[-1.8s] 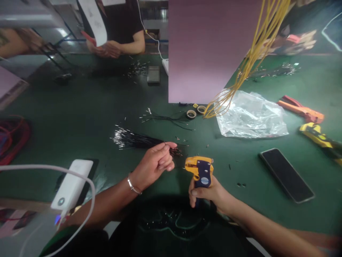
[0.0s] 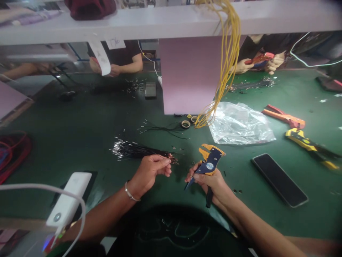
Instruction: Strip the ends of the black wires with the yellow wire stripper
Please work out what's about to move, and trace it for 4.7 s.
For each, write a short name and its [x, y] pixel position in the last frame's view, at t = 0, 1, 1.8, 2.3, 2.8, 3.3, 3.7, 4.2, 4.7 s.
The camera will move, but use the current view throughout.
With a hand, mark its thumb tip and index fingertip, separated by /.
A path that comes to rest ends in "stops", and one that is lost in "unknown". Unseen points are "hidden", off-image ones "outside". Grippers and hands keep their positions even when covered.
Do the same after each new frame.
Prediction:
thin black wire: [165, 161] [165, 132] hidden hidden hidden hidden hidden hidden hidden
thin black wire: hidden hidden [160, 150] [160, 149] [169, 157] [173, 158] [173, 159] [175, 165] [176, 183]
left hand: [171, 160]/[170, 163] [163, 131]/[165, 129] [162, 152]/[163, 152] [162, 149]/[163, 152] [179, 159]/[180, 162] [185, 158]/[185, 160] [184, 158]/[184, 161] [188, 165]/[188, 169] [194, 175]/[198, 175]
right hand: [194, 175]/[196, 170] [197, 168]/[199, 165] [193, 174]/[194, 170] [192, 177]/[192, 173] [192, 178]/[191, 172] [193, 179]/[193, 174] [194, 180]/[193, 176] [196, 177]/[195, 171] [196, 175]/[195, 172]

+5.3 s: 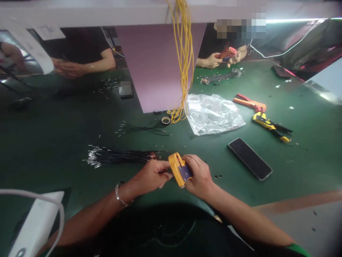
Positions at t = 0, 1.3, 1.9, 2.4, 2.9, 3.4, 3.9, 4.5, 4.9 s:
yellow and blue wire stripper: [182, 171] [184, 176] [185, 176] [192, 157] [187, 165] [186, 169] stops
thin black wire: [160, 176] [162, 178] [163, 178] [160, 165] [153, 162] stops
left hand: [169, 177]/[173, 183] [172, 177]/[175, 185] [174, 176]/[175, 185] [171, 164]/[174, 168] [162, 158]/[164, 160] [162, 158]/[163, 160] [160, 158]/[162, 161] stops
right hand: [185, 172]/[179, 162] [185, 175]/[183, 173] [184, 173]/[187, 176] [182, 164]/[185, 166] [179, 184]/[178, 180] [178, 188]/[177, 185] [175, 188]/[177, 185] [175, 188]/[177, 186] [173, 187]/[178, 185]

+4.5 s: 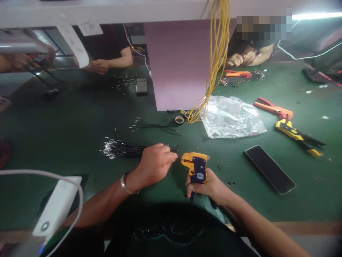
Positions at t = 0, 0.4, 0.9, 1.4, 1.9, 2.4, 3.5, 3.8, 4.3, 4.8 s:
yellow and blue wire stripper: [199, 171] [199, 171] [199, 173] [199, 173] [198, 172] [202, 176] [198, 176] [194, 184] [190, 186] [188, 186]
thin black wire: [165, 161] [165, 160] [165, 160] [165, 160] [164, 160] [165, 161] [159, 149] [156, 145] [158, 149] [157, 149]
left hand: [174, 156]/[175, 161] [173, 156]/[174, 161] [173, 156]/[175, 160] [175, 157]/[175, 160] [174, 158]/[175, 163] [175, 160]/[175, 166] [159, 150]/[165, 148] [162, 156]/[166, 156] [162, 157]/[165, 160] [161, 155]/[163, 159]
right hand: [187, 188]/[190, 186] [185, 186]/[190, 186] [185, 187]/[191, 187] [185, 187]/[191, 186] [187, 189]/[191, 190] [190, 195]/[196, 197] [185, 194]/[192, 199] [182, 201]/[189, 206] [180, 203]/[186, 203] [179, 201]/[185, 203]

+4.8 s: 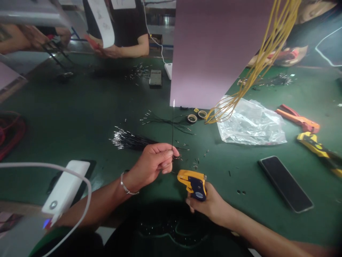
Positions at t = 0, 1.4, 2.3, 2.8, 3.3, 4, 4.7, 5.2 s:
yellow and blue wire stripper: [196, 187] [203, 178] [205, 161] [202, 160] [217, 152] [217, 153] [213, 155] [213, 163]
thin black wire: [172, 145] [167, 139] [167, 147] [170, 148] [167, 144] [168, 126] hidden hidden
left hand: [176, 153]/[177, 156] [170, 144]/[172, 148] [167, 139]/[170, 140] [173, 144]/[175, 146] [170, 143]/[169, 143] [167, 125]/[170, 124] [161, 143]/[166, 144] [160, 147]/[162, 149]
right hand: [186, 201]/[192, 203] [189, 191]/[192, 193] [191, 176]/[187, 166] [186, 169]/[186, 167] [199, 156]/[200, 157] [200, 156]/[200, 156] [197, 162]/[197, 160] [199, 172]/[198, 169]

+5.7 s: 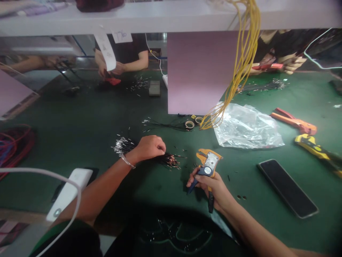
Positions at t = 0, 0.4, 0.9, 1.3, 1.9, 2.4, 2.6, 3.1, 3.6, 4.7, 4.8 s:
yellow and blue wire stripper: [208, 167] [207, 167] [212, 168] [213, 167] [213, 169] [208, 176] [206, 180] [207, 183] [209, 183] [208, 173] [212, 169]
thin black wire: [162, 149] [165, 147] [178, 157] [175, 163] [183, 173] [184, 175] [184, 176] [185, 177] [185, 178] [179, 171] [179, 168]
left hand: [162, 150]/[163, 154] [168, 149]/[169, 152] [183, 160]/[186, 160] [179, 165]/[183, 165] [191, 176]/[197, 171] [194, 178]/[200, 177] [194, 180]/[196, 189] [193, 180]/[190, 191] [194, 181]/[201, 190] [191, 174]/[193, 178] [188, 169]/[190, 174]
right hand: [195, 176]/[194, 174] [195, 178]/[195, 174] [197, 177]/[197, 174] [199, 178]/[198, 172] [201, 175]/[199, 173] [207, 180]/[207, 170] [207, 181]/[207, 170] [206, 182]/[206, 174] [208, 181]/[208, 179] [202, 174]/[207, 183] [200, 174]/[203, 178]

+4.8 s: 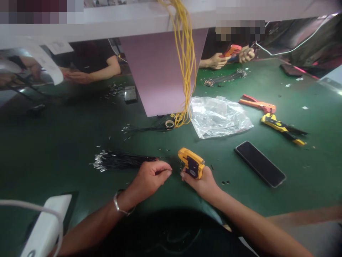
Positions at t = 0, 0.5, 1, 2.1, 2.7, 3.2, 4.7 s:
yellow and blue wire stripper: [192, 165] [188, 170] [186, 174] [186, 175] [187, 176] [186, 174] [190, 161]
thin black wire: [160, 172] [147, 163] [149, 167] [149, 168] [149, 167] [147, 168] [152, 128]
left hand: [168, 171]/[172, 175] [155, 160]/[158, 164] [158, 164]/[161, 168] [157, 164]/[160, 169] [157, 163]/[160, 169] [159, 165]/[161, 170] [154, 129]/[157, 131]
right hand: [181, 173]/[185, 175] [179, 190]/[180, 186] [177, 195]/[177, 191] [176, 194]/[179, 193] [174, 196]/[181, 194] [174, 193]/[182, 190] [180, 178]/[181, 172]

